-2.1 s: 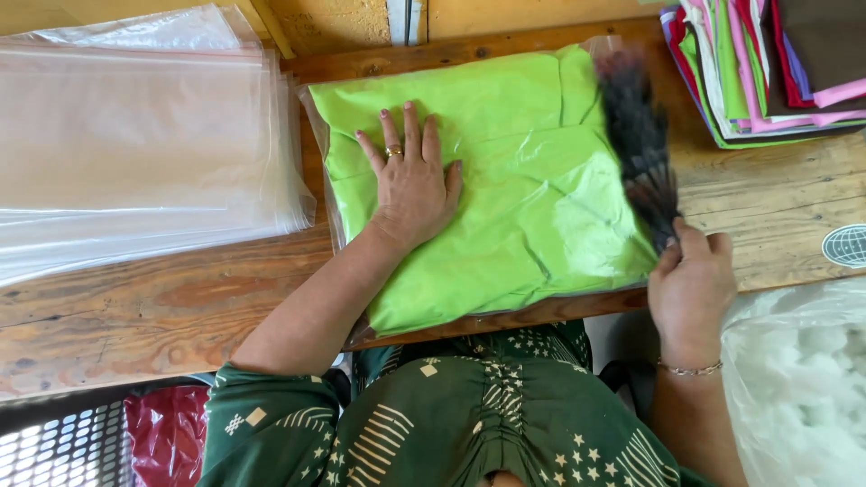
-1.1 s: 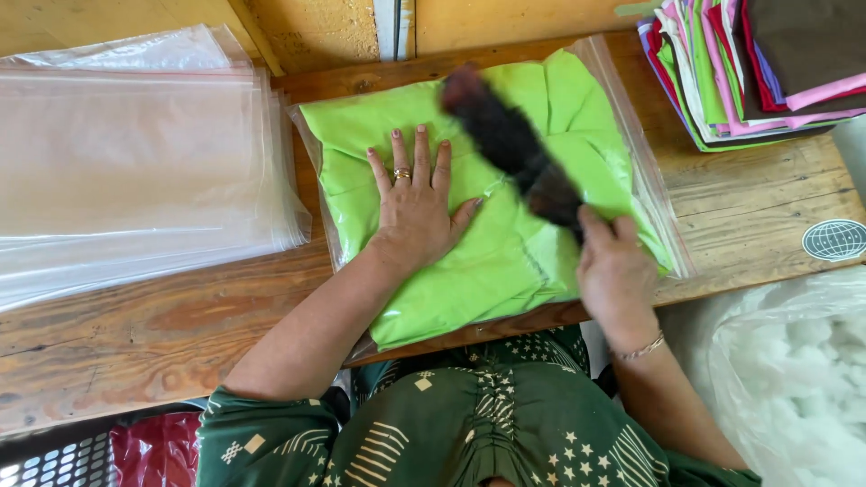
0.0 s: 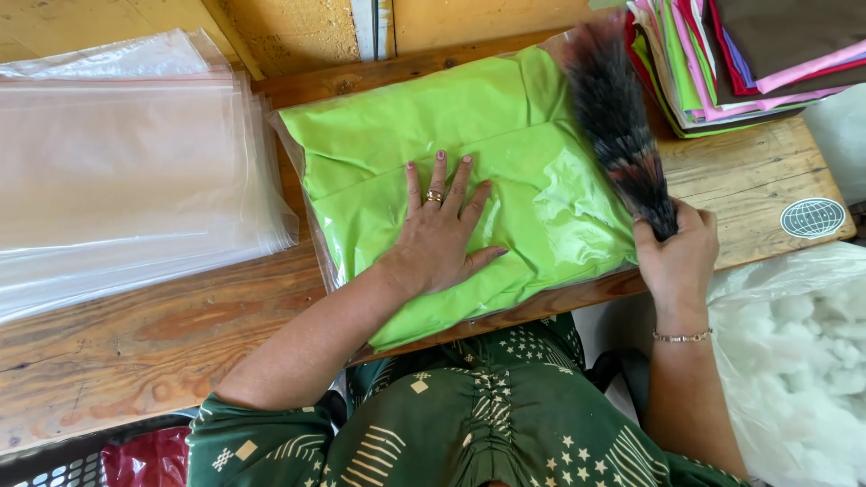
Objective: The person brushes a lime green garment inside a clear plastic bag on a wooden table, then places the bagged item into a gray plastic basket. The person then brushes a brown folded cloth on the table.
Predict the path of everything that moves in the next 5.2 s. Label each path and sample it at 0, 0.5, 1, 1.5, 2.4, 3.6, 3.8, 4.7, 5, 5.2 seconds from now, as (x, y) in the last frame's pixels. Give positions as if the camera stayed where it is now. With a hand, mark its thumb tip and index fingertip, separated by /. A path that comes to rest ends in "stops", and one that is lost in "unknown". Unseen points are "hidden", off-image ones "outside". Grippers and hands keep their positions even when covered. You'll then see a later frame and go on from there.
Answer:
lime green garment in clear plastic bag: (463, 193) (465, 199) (462, 195) (467, 192) (499, 196) (495, 190) (481, 191) stops
dark feather duster: (620, 129) (608, 93) (596, 52) (588, 60) (637, 130) (488, 200) (644, 153) (555, 168) (531, 177) (552, 147)
left hand: (507, 248)/(490, 181) (506, 250)/(486, 185) (506, 249)/(486, 184) (507, 248)/(492, 182) (503, 237)/(466, 166) (508, 228)/(449, 148) (506, 225)/(459, 153) (458, 285)/(404, 190) (459, 272)/(426, 190) (480, 275)/(450, 219)
right hand: (642, 217)/(666, 197) (619, 160)/(631, 160) (595, 115)/(615, 122) (629, 138)/(643, 138) (674, 201)/(677, 183) (584, 274)/(557, 245) (677, 236)/(674, 209) (617, 256)/(607, 233) (616, 243)/(608, 224) (607, 239)/(601, 215)

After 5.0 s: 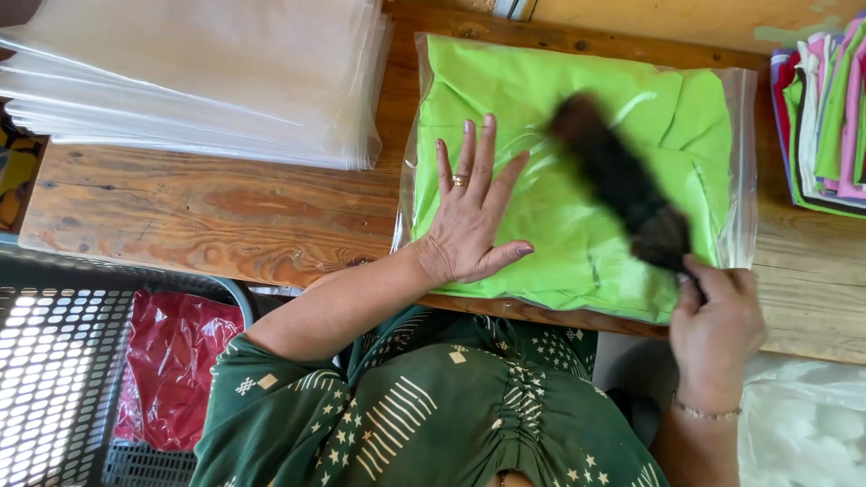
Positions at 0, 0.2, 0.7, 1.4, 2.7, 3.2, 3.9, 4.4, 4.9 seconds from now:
lime green garment in clear plastic bag: (575, 180) (571, 177) (567, 193) (559, 193) (337, 267) (123, 358) (84, 410) (137, 385) (151, 382)
dark feather duster: (625, 187) (662, 164) (687, 152) (765, 171) stops
left hand: (530, 246)/(526, 156) (546, 258)/(532, 196) (538, 277)/(531, 209) (577, 238)/(545, 216) (204, 286)/(125, 250) unknown
right hand: (685, 284)/(685, 262) (677, 277)/(681, 251) (687, 265)/(694, 240) (736, 250)/(734, 288) (468, 204)/(490, 209) (172, 312)/(77, 280) (116, 314)/(66, 321) (202, 310)/(206, 317) (261, 336)/(260, 328)

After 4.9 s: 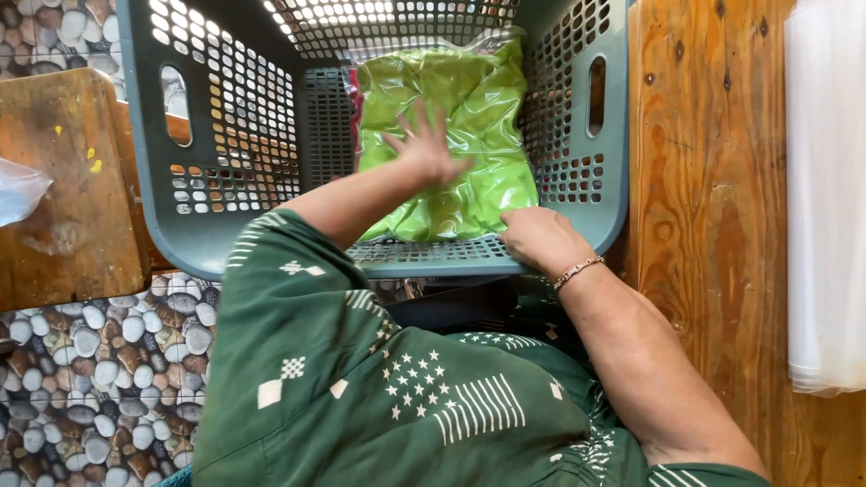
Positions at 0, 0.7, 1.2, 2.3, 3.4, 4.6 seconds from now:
lime green garment in clear plastic bag: (444, 138) (441, 128) (442, 128) (587, 270) stops
left hand: (476, 157)/(438, 109) (489, 226)/(507, 195) (443, 231)/(447, 171) (588, 330)/(569, 317) outside outside
right hand: (504, 232)/(505, 220) (503, 235)/(503, 208) (503, 235)/(504, 209) outside outside outside

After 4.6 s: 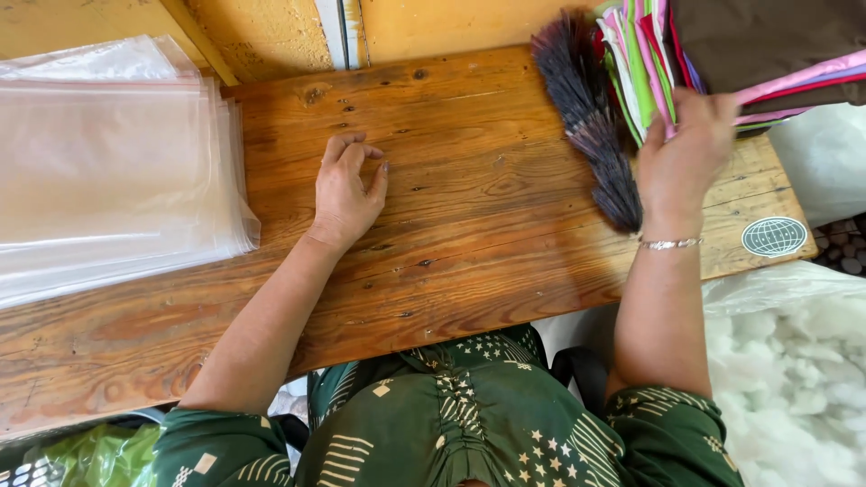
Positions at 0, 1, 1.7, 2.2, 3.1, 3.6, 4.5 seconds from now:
dark feather duster: (589, 122) (589, 122) (589, 122) (589, 122) (589, 122) (562, 78) (425, 180)
brown folded cloth: (769, 43) (719, 40) (469, 153) (412, 196) (432, 202) (402, 175) (421, 183)
left hand: (381, 166)/(377, 158) outside/(641, 35) (404, 175)/(415, 161) (319, 221)/(337, 217) (408, 194)/(364, 161) (323, 170)/(321, 107) (341, 172)/(342, 139)
right hand: (662, 113)/(673, 92) (641, 108)/(635, 108) (425, 227)/(450, 204) (522, 159)/(528, 156) (594, 122)/(570, 123) (558, 103)/(593, 72) (491, 247)/(476, 209)

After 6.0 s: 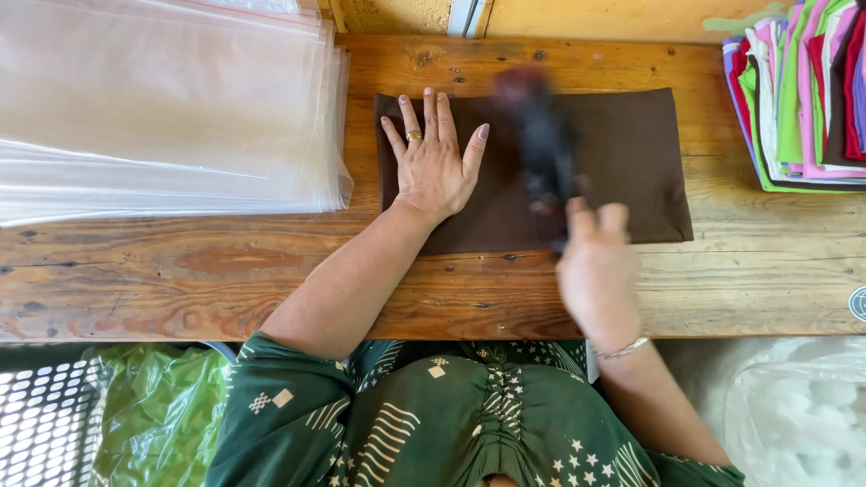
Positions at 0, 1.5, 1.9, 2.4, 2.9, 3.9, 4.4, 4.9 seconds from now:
dark feather duster: (544, 156) (602, 167) (527, 202) (636, 147) (717, 128) (723, 209) (730, 130) (559, 147)
brown folded cloth: (528, 170) (528, 171) (531, 161) (527, 165) (543, 157) (558, 85) (544, 153) (532, 160)
left hand: (485, 130)/(438, 95) (440, 95)/(437, 84) (448, 130)/(438, 92) (493, 163)/(461, 106) (448, 143)/(420, 92) (419, 125)/(446, 128) (491, 166)/(482, 120) (495, 169)/(485, 122)
right hand: (581, 244)/(576, 202) (651, 240)/(643, 213) (595, 269)/(580, 242) (675, 217)/(673, 193) (722, 197)/(746, 187) (693, 161)/(711, 126) (751, 200)/(770, 171) (603, 220)/(597, 183)

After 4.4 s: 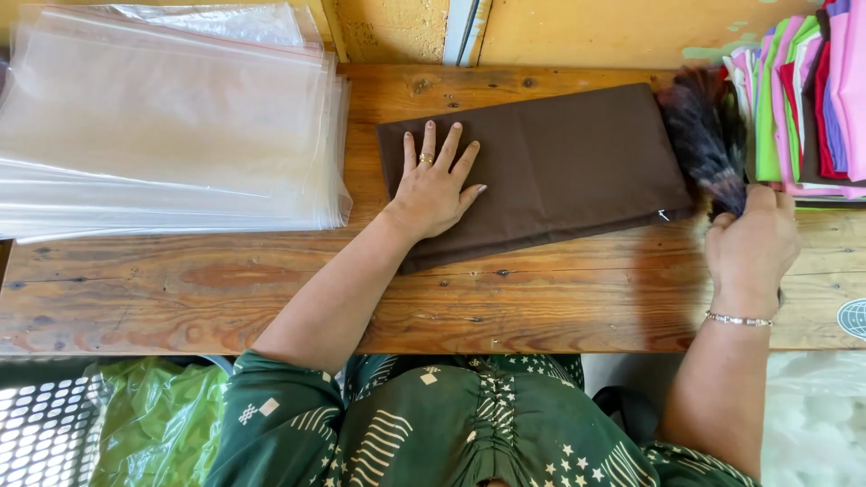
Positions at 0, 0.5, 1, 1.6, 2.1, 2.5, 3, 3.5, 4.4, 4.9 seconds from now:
dark feather duster: (710, 152) (547, 167) (484, 213) (460, 229) (559, 152) (662, 152) (613, 156) (596, 141) (656, 151) (648, 124)
brown folded cloth: (534, 173) (523, 180) (543, 166) (543, 160) (533, 167) (546, 164) (540, 163) (535, 156) (534, 152) (522, 156)
left hand: (484, 186)/(475, 143) (488, 189)/(478, 145) (482, 168)/(444, 104) (465, 163)/(426, 98) (473, 160)/(441, 100) (475, 158)/(447, 100) (489, 165)/(460, 116) (526, 244)/(510, 203) (504, 223)/(499, 219) (502, 206)/(497, 205)
right hand: (735, 217)/(752, 189) (592, 237)/(586, 202) (526, 264)/(505, 224) (489, 268)/(467, 229) (597, 233)/(588, 193) (678, 225)/(682, 200) (644, 233)/(644, 194) (629, 214)/(617, 186) (688, 214)/(684, 192) (671, 198)/(673, 174)

